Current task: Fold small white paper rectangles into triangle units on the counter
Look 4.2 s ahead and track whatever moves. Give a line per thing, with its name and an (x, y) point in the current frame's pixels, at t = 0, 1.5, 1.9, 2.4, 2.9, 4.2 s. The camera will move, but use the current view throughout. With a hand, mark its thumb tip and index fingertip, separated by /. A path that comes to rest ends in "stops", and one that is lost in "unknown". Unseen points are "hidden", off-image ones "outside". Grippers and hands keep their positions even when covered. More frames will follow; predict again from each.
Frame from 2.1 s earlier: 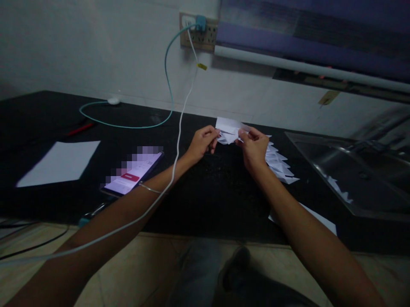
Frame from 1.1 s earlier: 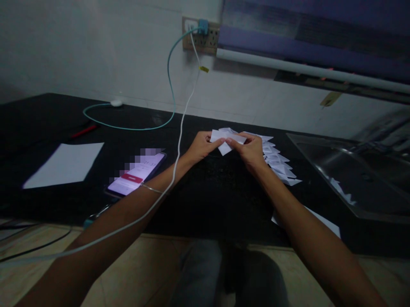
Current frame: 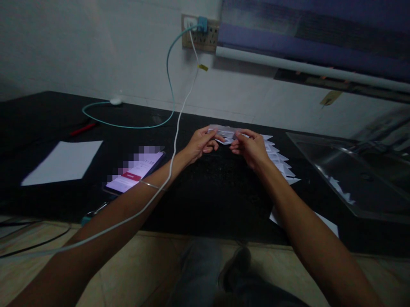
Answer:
left hand: (222, 128)/(222, 133) (218, 124)/(219, 132) (218, 121)/(218, 130) (223, 129)/(220, 127) (223, 130)/(216, 141) (213, 123)/(209, 139)
right hand: (232, 130)/(234, 133) (232, 129)/(231, 136) (234, 127)/(234, 134) (232, 132)/(235, 128) (229, 134)/(232, 132) (220, 139)/(221, 143)

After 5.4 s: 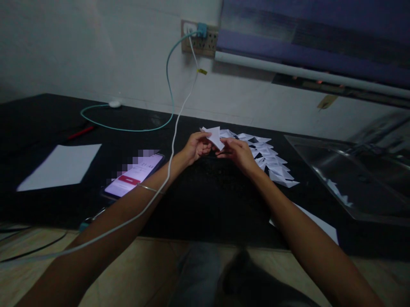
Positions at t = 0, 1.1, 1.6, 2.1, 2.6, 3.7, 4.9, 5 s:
folded white paper piece: (215, 136) (217, 137) (217, 135) (207, 127) (213, 130) (206, 142) (215, 155) (217, 154)
left hand: (212, 134)/(212, 138) (222, 141)/(217, 141) (224, 139)/(219, 152) (217, 128)/(210, 147) (222, 131)/(215, 151) (209, 135)/(208, 136) (221, 144)/(221, 155) (223, 146)/(220, 155)
right hand: (222, 140)/(216, 142) (222, 150)/(223, 150) (223, 149)/(223, 148) (227, 138)/(227, 138) (222, 140)/(219, 141) (216, 147)/(213, 148) (221, 148)/(223, 151) (223, 146)/(224, 147)

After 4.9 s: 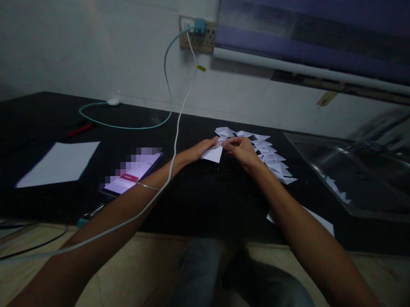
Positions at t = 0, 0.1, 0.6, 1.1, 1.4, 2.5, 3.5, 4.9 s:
folded white paper piece: (214, 153) (216, 151) (216, 143) (217, 147) (217, 148) (220, 148) (225, 143) (222, 141)
left hand: (219, 141)/(220, 152) (222, 143)/(218, 152) (216, 135)/(214, 144) (218, 140)/(215, 148) (219, 141)/(216, 149) (221, 146)/(218, 149) (226, 136)/(230, 144) (213, 124)/(227, 144)
right hand: (220, 145)/(221, 148) (222, 143)/(223, 144) (222, 136)/(220, 138) (219, 139)/(217, 141) (219, 137)/(219, 141) (224, 135)/(221, 139) (230, 130)/(227, 133) (227, 137)/(224, 137)

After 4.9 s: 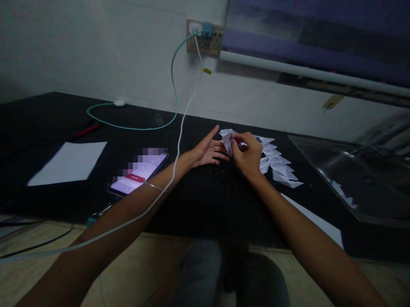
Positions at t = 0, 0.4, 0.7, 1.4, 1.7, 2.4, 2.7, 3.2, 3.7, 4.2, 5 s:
folded white paper piece: (228, 143) (224, 146) (224, 145) (224, 149) (223, 149) (223, 143) (223, 145) (228, 144) (226, 145) (218, 139) (222, 139)
left hand: (219, 127)/(232, 147) (225, 138)/(234, 150) (228, 144)/(231, 151) (228, 139)/(226, 158) (225, 137)/(222, 156) (230, 144)/(219, 157) (231, 144)/(217, 162) (230, 141)/(217, 155) (232, 144)/(219, 157) (225, 140)/(216, 152) (228, 137)/(218, 155)
right hand: (233, 140)/(229, 140) (232, 139)/(227, 137) (235, 132)/(231, 140) (225, 147)/(227, 147) (225, 141)/(225, 146) (225, 146)/(229, 143) (226, 144)/(228, 145) (229, 141)/(232, 145) (229, 140)/(229, 146) (221, 148)/(223, 149) (224, 146)/(227, 154)

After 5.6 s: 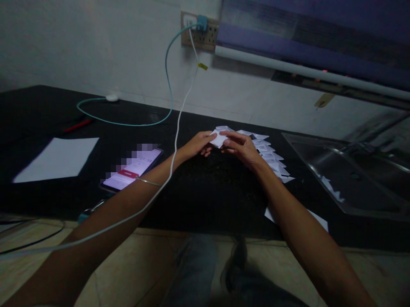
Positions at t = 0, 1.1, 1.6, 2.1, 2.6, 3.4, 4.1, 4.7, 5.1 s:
left hand: (220, 134)/(217, 142) (220, 136)/(219, 132) (218, 136)/(217, 133) (218, 135)/(218, 136) (223, 140)/(219, 146) (215, 124)/(217, 136) (218, 135)/(219, 136) (216, 133)/(218, 129) (216, 133)/(217, 132)
right hand: (224, 142)/(220, 134) (227, 135)/(227, 135) (226, 135)/(230, 131) (227, 135)/(231, 134) (224, 137)/(227, 136) (228, 132)/(223, 136) (224, 138)/(226, 133) (225, 138)/(224, 131) (227, 136)/(225, 130)

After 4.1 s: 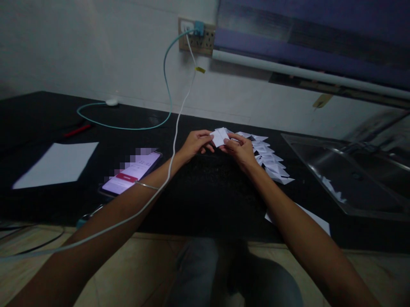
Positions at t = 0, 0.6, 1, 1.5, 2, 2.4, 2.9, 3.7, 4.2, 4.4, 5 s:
folded white paper piece: (220, 137) (220, 136) (220, 136) (220, 138) (218, 141) (216, 141) (216, 140) (216, 145) (218, 141) (219, 138) (222, 137)
left hand: (217, 138)/(218, 138) (215, 135)/(217, 131) (215, 136)/(216, 135) (217, 129)/(219, 144) (221, 133)/(218, 149) (225, 144)/(220, 153) (220, 136)/(216, 152) (221, 135)/(219, 154) (225, 140)/(220, 156) (219, 130)/(216, 153) (216, 129)/(216, 144)
right hand: (223, 140)/(225, 136) (224, 140)/(223, 133) (226, 138)/(224, 132) (225, 141)/(222, 137) (225, 136)/(222, 136) (221, 140)/(222, 140) (219, 141)/(221, 143) (218, 140)/(218, 156) (223, 136)/(222, 154) (223, 136)/(222, 154) (221, 139)/(221, 141)

